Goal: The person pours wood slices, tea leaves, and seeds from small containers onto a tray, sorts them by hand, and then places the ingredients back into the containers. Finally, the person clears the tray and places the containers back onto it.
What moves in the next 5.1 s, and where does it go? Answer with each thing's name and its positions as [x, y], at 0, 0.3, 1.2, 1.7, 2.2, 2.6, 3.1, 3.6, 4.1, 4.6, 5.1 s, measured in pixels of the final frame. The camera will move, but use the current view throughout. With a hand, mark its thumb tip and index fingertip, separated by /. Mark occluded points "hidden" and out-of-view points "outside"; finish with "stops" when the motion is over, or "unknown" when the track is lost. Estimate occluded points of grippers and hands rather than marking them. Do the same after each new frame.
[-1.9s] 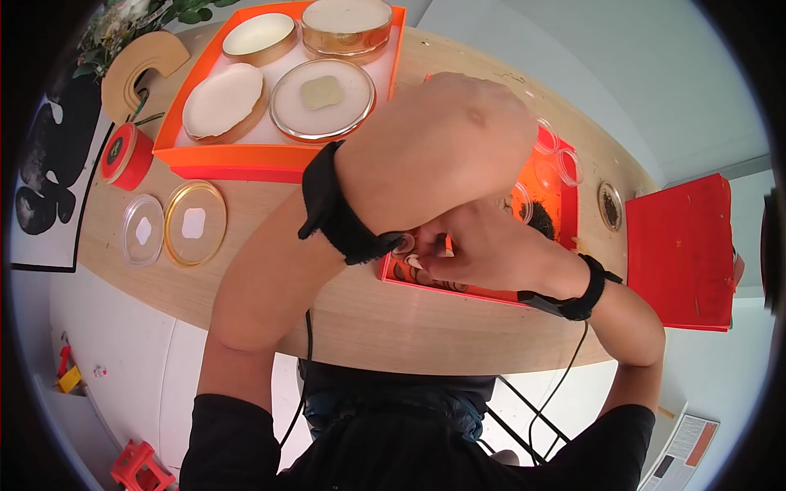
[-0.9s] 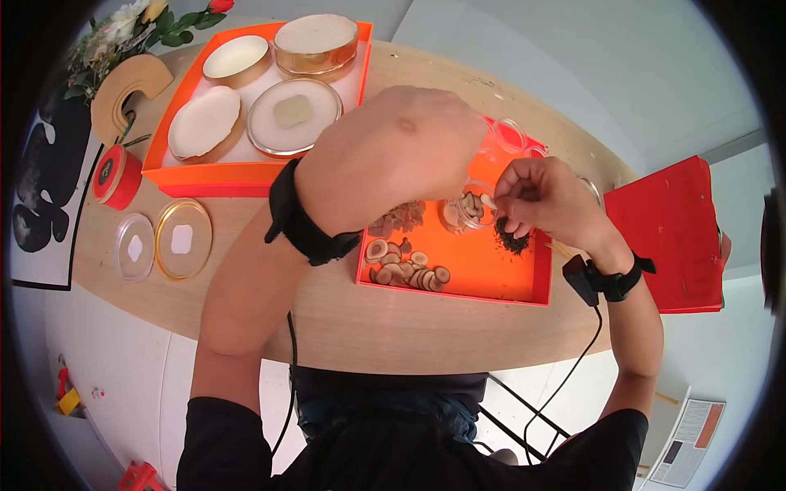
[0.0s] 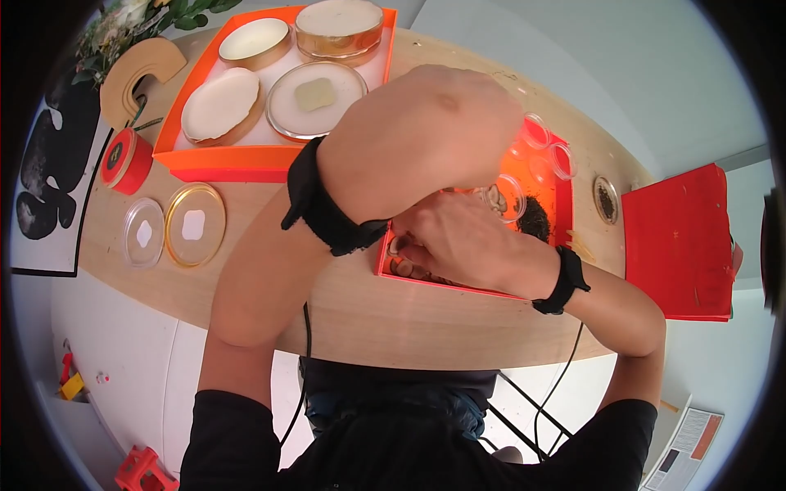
left hand: [469, 145]/[480, 133] [467, 147]/[471, 132] [473, 162]/[481, 136] [464, 151]/[452, 140] [479, 159]/[486, 136] [472, 154]/[470, 136] [476, 152]/[480, 132] [470, 146]/[470, 134] [466, 147]/[460, 135] stops
right hand: [412, 249]/[410, 237] [417, 256]/[425, 240] [466, 238]/[465, 228] [409, 258]/[423, 247] [521, 200]/[521, 197] [449, 257]/[437, 246] [444, 260]/[415, 248] [411, 254]/[410, 248] [403, 253]/[405, 242] [411, 261]/[411, 252] [412, 255]/[414, 245]

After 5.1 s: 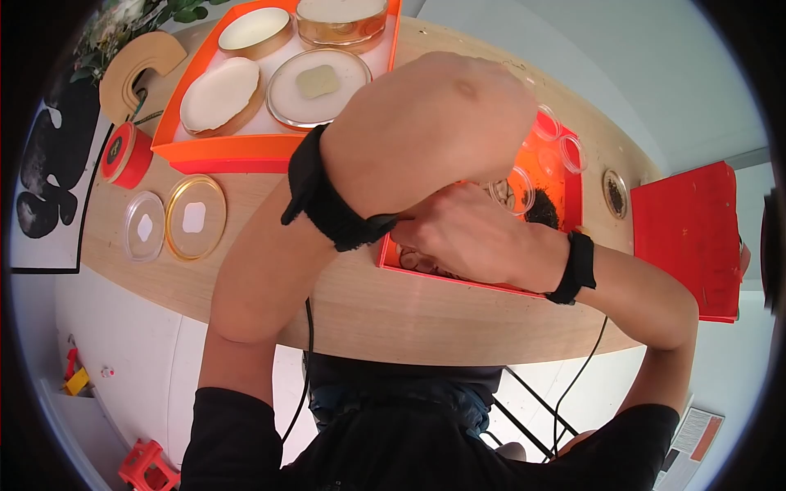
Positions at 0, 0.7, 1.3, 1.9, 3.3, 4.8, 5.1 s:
round wood slice: hidden [423, 242] [519, 203] hidden hidden hidden hidden
left hand: [477, 140]/[475, 128] [475, 138]/[473, 124] [482, 147]/[492, 118] [488, 144]/[493, 126] [489, 151]/[491, 134] [488, 174]/[494, 153] [490, 173]/[499, 154]
right hand: [421, 249]/[424, 237] [450, 256]/[456, 241] [535, 213]/[532, 201] [487, 255]/[455, 229] [474, 267]/[448, 242] [547, 196]/[548, 191] [548, 200]/[543, 187]

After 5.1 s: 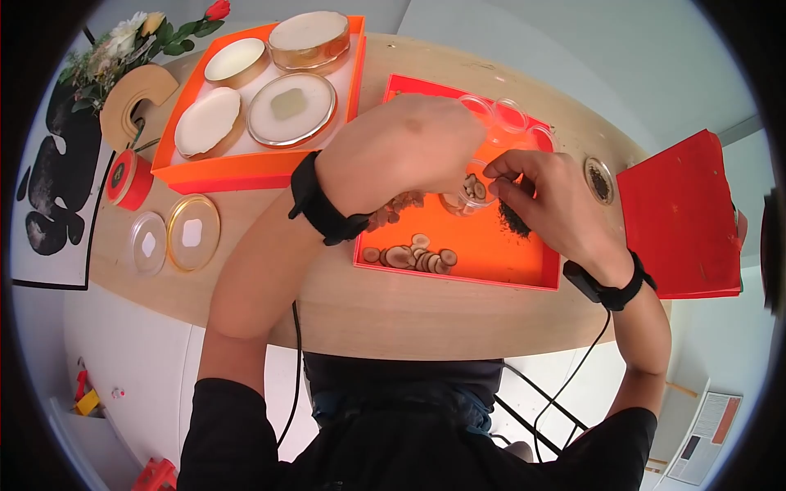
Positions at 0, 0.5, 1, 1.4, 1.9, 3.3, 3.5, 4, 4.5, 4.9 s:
round wood slice: [371, 254] [371, 254] [399, 229] [425, 207] [459, 178] hidden hidden hidden hidden hidden
large round wood slice: [398, 257] [398, 257] [398, 257] [398, 257] [398, 257] [389, 239] [390, 244] [495, 177] hidden hidden
left hand: [442, 167]/[451, 149] [432, 143]/[452, 118] [435, 141]/[432, 121] [434, 143]/[418, 134] [446, 136]/[442, 117] [438, 132]/[432, 117] [441, 133]/[432, 118] [447, 145]/[449, 119] [432, 245]/[435, 222] [437, 279]/[448, 251]
right hand: [502, 186]/[498, 174] [489, 187]/[484, 177] [379, 253]/[391, 240] [393, 244]/[399, 237] [476, 184]/[477, 178] [394, 242]/[412, 231] [397, 246]/[410, 235] [499, 175]/[505, 171] [527, 185]/[531, 155] [504, 221]/[513, 182]

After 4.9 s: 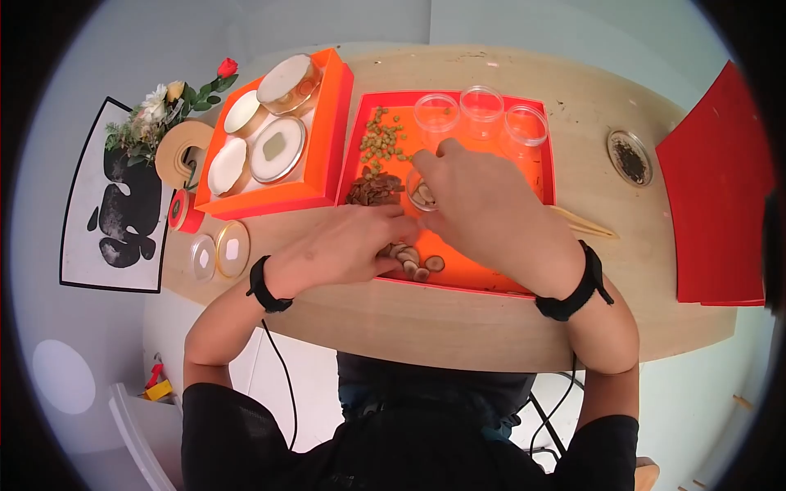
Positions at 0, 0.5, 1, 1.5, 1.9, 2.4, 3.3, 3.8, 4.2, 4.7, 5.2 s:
teardrop-shaped wood slice: hidden hidden hidden hidden hidden hidden [383, 255] [387, 243] [388, 247] [388, 247] [394, 237]
left hand: [392, 267]/[401, 244] [383, 255]/[387, 240] [387, 230]/[391, 224] [383, 194]/[387, 186] [360, 239]/[368, 227] [360, 238]/[364, 230] [374, 260]/[369, 242] [376, 236]/[372, 226] [407, 172]/[402, 169] [362, 249]/[360, 235] [359, 249]/[359, 242]

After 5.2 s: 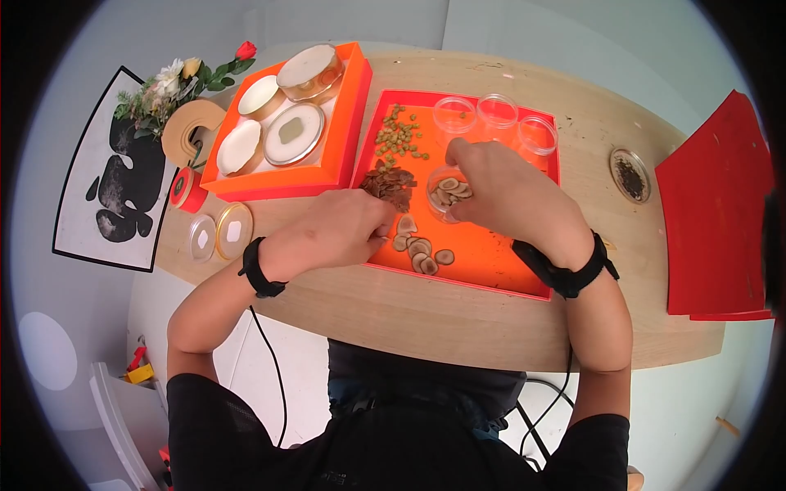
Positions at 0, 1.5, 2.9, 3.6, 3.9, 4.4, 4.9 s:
teardrop-shaped wood slice: [407, 226] [426, 174] hidden hidden hidden hidden hidden
small round wood slice: hidden hidden hidden [401, 238] [401, 238] [400, 241] [437, 181]
left hand: [369, 237]/[369, 230] [414, 184]/[405, 176] [384, 230]/[389, 221] [427, 180]/[414, 182] [423, 183]/[414, 185] [387, 243]/[391, 229] [427, 185]/[418, 180]

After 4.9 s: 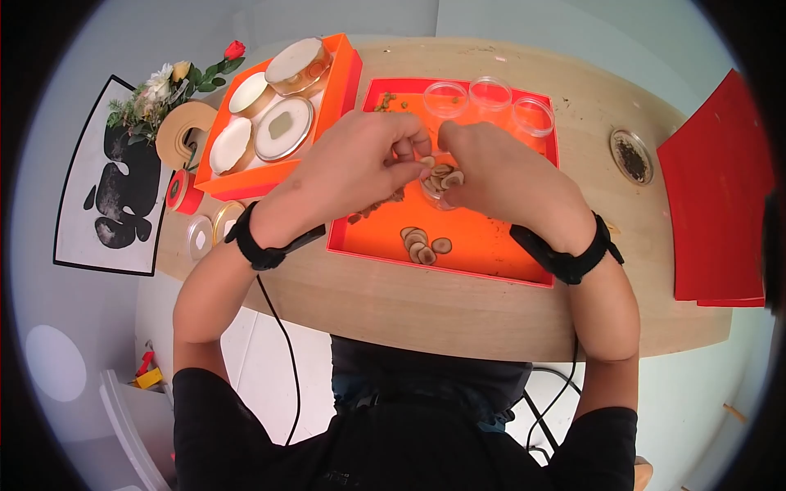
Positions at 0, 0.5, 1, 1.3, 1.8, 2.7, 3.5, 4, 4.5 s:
oval bark-edged wood slice: hidden hidden hidden hidden [412, 237] [413, 162] [416, 162] [429, 156] [436, 169]
left hand: [418, 168]/[409, 164] [405, 234]/[399, 212] [399, 239]/[397, 224] [413, 252]/[411, 236] [403, 239]/[395, 228] [408, 165]/[395, 156] [413, 162]/[400, 151] [422, 158]/[413, 150] [422, 170]/[423, 161]
right hand: [447, 196]/[453, 159] [446, 196]/[456, 158] [447, 195]/[456, 158] [446, 197]/[455, 158] [446, 196]/[455, 155] [448, 191]/[459, 162] [457, 164]/[467, 161] [455, 161]/[476, 155] [461, 169]/[483, 158]

